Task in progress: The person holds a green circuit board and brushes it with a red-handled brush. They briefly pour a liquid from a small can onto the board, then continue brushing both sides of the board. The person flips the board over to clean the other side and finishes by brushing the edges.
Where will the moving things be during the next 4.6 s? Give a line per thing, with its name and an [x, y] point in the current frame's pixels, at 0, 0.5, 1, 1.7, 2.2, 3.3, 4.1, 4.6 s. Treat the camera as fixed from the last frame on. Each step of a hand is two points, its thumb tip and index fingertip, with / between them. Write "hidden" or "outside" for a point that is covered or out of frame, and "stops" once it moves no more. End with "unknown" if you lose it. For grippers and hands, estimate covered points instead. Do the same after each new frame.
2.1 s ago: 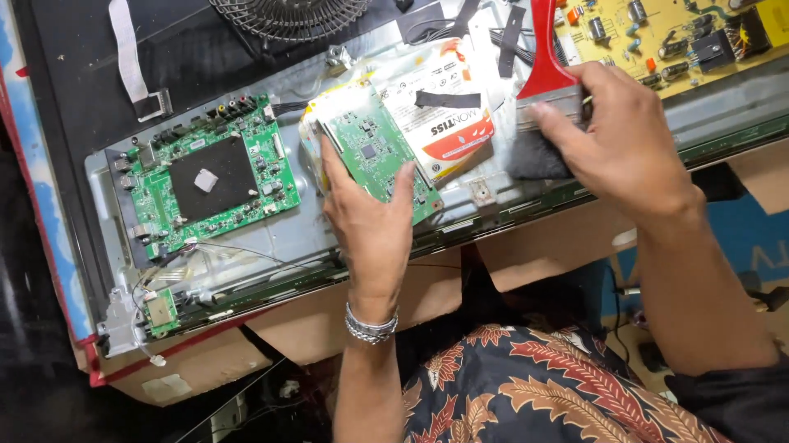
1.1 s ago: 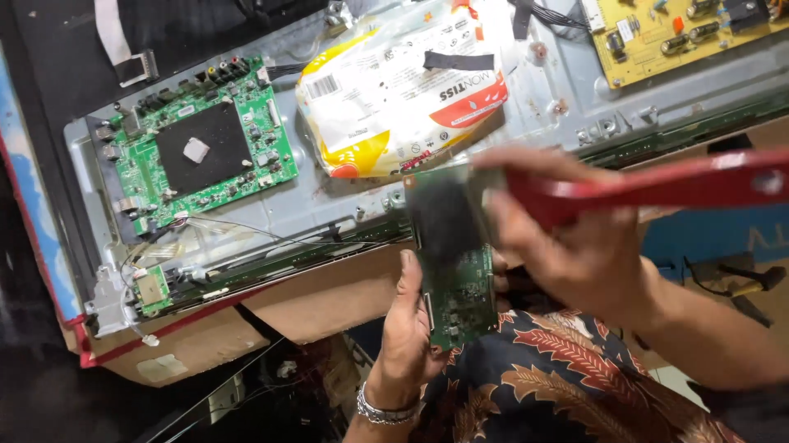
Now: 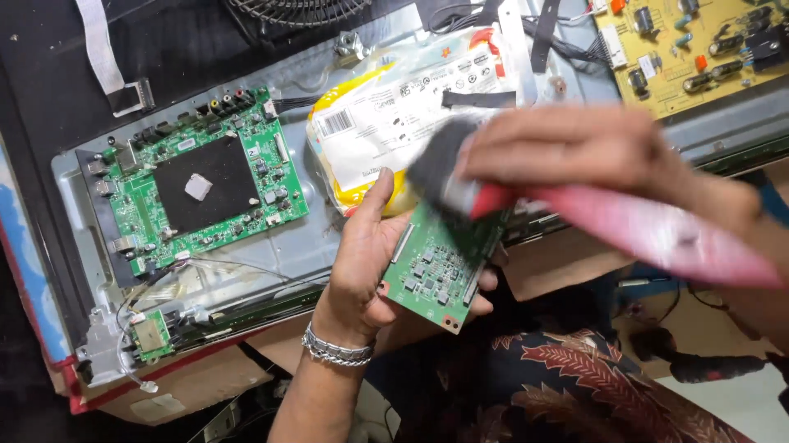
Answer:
narrow green circuit board: [449, 246] [416, 208] [400, 195] [382, 178] [385, 178] [386, 192] [461, 286] [444, 304]
red-handled paintbrush: [561, 207] [637, 76] [626, 120] [572, 132] [561, 135] [556, 141] [592, 189] [612, 262]
left hand: [384, 172]/[486, 212] [341, 173]/[456, 188] [338, 178]/[436, 190] [348, 181]/[419, 167] [344, 179]/[425, 171] [346, 192]/[420, 189] [407, 288]/[502, 287] [403, 278]/[479, 299]
right hand: [500, 204]/[465, 173] [616, 81]/[632, 23] [606, 123]/[613, 76] [545, 136]/[549, 99] [536, 143]/[538, 106] [537, 149]/[539, 114] [518, 197]/[521, 143] [540, 273]/[498, 237]

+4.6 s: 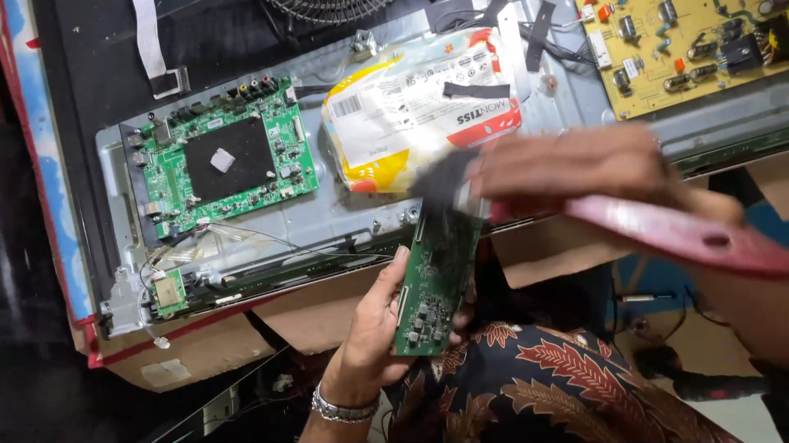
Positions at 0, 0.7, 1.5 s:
narrow green circuit board: [439, 273] [434, 261] [418, 181]
red-handled paintbrush: [579, 209] [627, 98] [587, 96]
left hand: [402, 249]/[472, 273] [388, 243]/[474, 256] [380, 192]/[458, 167]
right hand: [519, 222]/[483, 191] [580, 109]/[599, 69] [554, 102]/[559, 90]

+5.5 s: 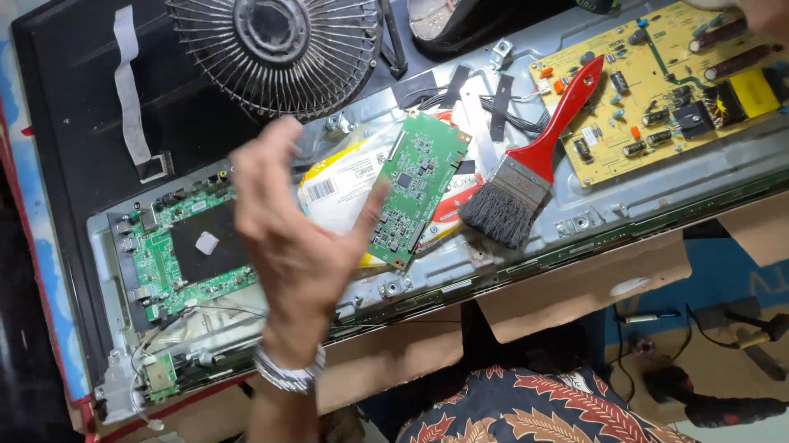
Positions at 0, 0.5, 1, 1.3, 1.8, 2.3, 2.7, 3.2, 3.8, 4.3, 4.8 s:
narrow green circuit board: [417, 188] [423, 194] [386, 216] [390, 235] [413, 232] [411, 234] [413, 233] [415, 230] [416, 230] [411, 233] [408, 235]
small white metal can: hidden [532, 133] [495, 116] [485, 117] [473, 117] [453, 131] [423, 146] [432, 149] [425, 149] [418, 148] [415, 146]
left hand: [376, 168]/[292, 122] [453, 242]/[347, 209] [336, 250]/[315, 183] [281, 173]/[359, 147] [318, 165]/[396, 145] [319, 168]/[392, 148] [315, 172]/[370, 141] [315, 175]/[360, 145] [318, 174]/[363, 143] [312, 179]/[362, 146] [316, 187]/[358, 150]

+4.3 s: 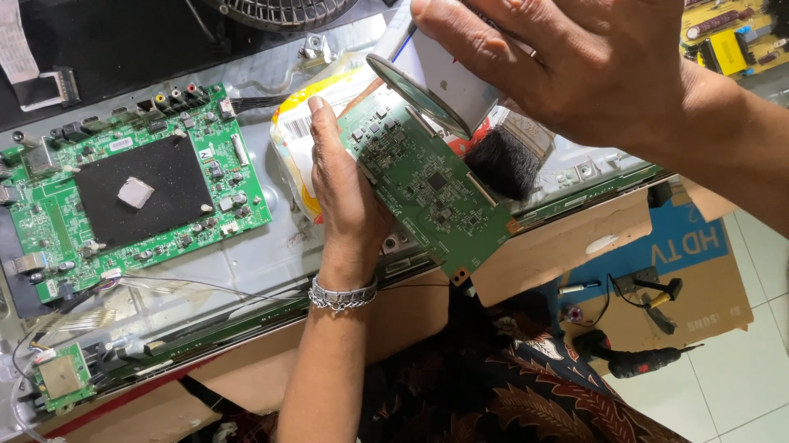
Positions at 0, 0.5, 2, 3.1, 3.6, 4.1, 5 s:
small white metal can: [454, 68] [448, 66] [460, 85] [458, 75] [487, 111] [524, 142] [532, 152]
left hand: [306, 107]/[362, 77] [312, 117]/[359, 81] [310, 105]/[361, 77] [312, 105]/[354, 82] [309, 103]/[378, 75] [312, 103]/[388, 78] [308, 101]/[379, 77]
right hand: [449, 60]/[413, 1] [446, 57]/[403, 3] [456, 67]/[428, 23] [446, 53]/[418, 4] [470, 93]/[466, 44] [501, 105]/[502, 86] [508, 113]/[516, 106]

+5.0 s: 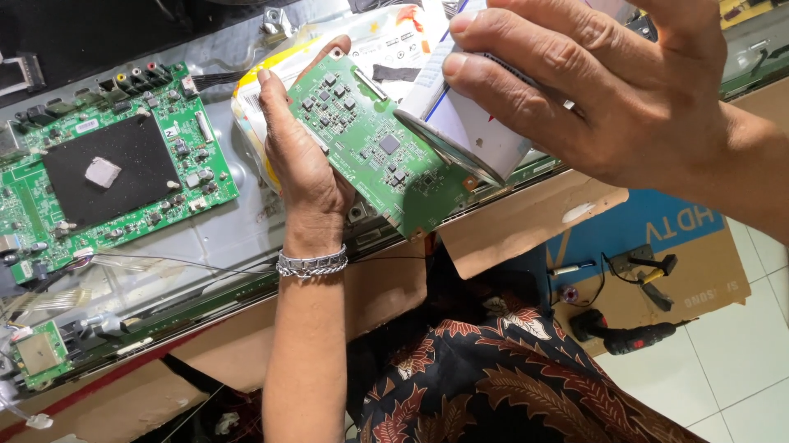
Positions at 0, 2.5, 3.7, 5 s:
narrow green circuit board: [380, 144] [380, 162] [358, 145] [336, 119]
red-handled paintbrush: [491, 102] [491, 102] [456, 5] [530, 91]
left hand: [261, 74]/[333, 48] [255, 67]/[308, 45] [217, 81]/[298, 35] [235, 137]/[215, 92]
right hand: [455, 74]/[455, 62] outside [398, 23]/[412, 1] [465, 82]/[442, 50]

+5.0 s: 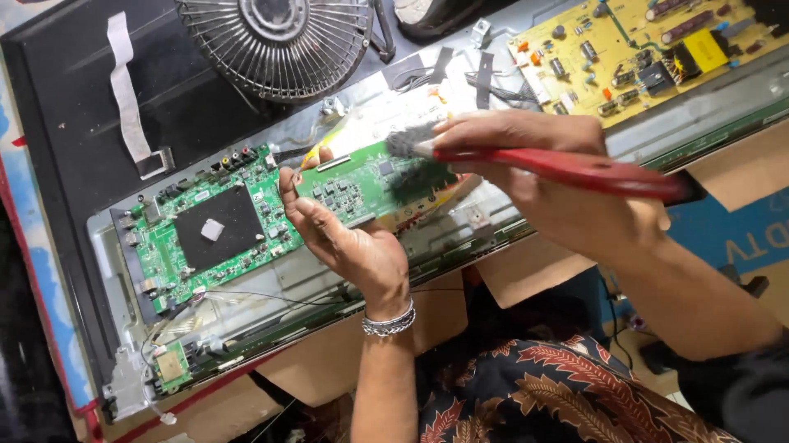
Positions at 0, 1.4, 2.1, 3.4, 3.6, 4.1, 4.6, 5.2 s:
narrow green circuit board: [374, 185] [393, 210] [393, 190] [390, 211] [383, 217] [397, 201] [385, 220] [382, 218]
red-handled paintbrush: [524, 160] [504, 161] [468, 220] [498, 216] [495, 222] [479, 273] [488, 269] [559, 124]
left hand: [299, 208]/[285, 173] [361, 245]/[340, 225] [360, 247]/[339, 226] [365, 248]/[344, 218] [353, 259]/[331, 230] [360, 264]/[342, 234] [349, 277]/[326, 250] [332, 256]/[314, 230]
right hand: [464, 164]/[444, 143] [449, 168]/[446, 166] [419, 203]/[404, 188] [399, 224]/[376, 202] [412, 214]/[385, 188] [391, 234]/[372, 222] [410, 207]/[388, 205] [444, 142]/[442, 120]

